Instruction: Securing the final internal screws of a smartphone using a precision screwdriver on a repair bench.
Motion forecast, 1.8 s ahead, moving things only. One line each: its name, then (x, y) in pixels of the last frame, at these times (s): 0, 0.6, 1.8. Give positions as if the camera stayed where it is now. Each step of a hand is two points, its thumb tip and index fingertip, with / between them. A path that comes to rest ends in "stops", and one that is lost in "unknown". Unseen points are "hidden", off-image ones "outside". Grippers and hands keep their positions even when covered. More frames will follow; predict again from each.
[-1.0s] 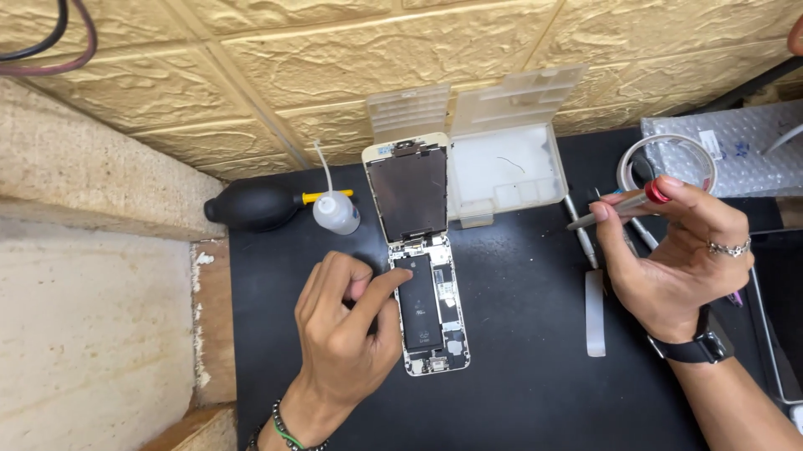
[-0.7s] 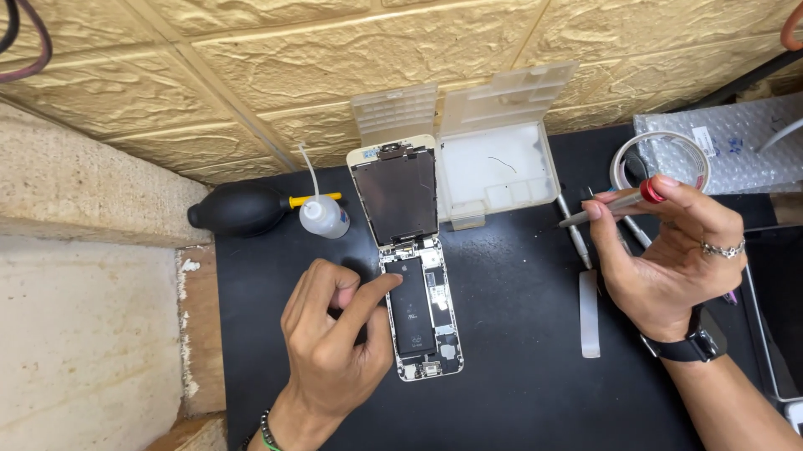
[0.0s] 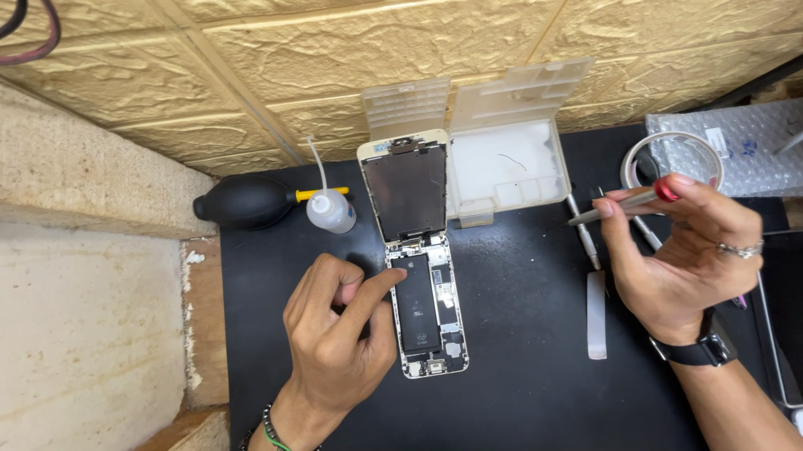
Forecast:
silver precision screwdriver with red cap: (620, 207) (518, 233) (519, 238)
left hand: (355, 281)/(399, 271) (445, 314)/(427, 284) (442, 308)/(431, 299)
right hand: (602, 200)/(677, 188) (518, 218)/(571, 173) (517, 226)/(575, 184)

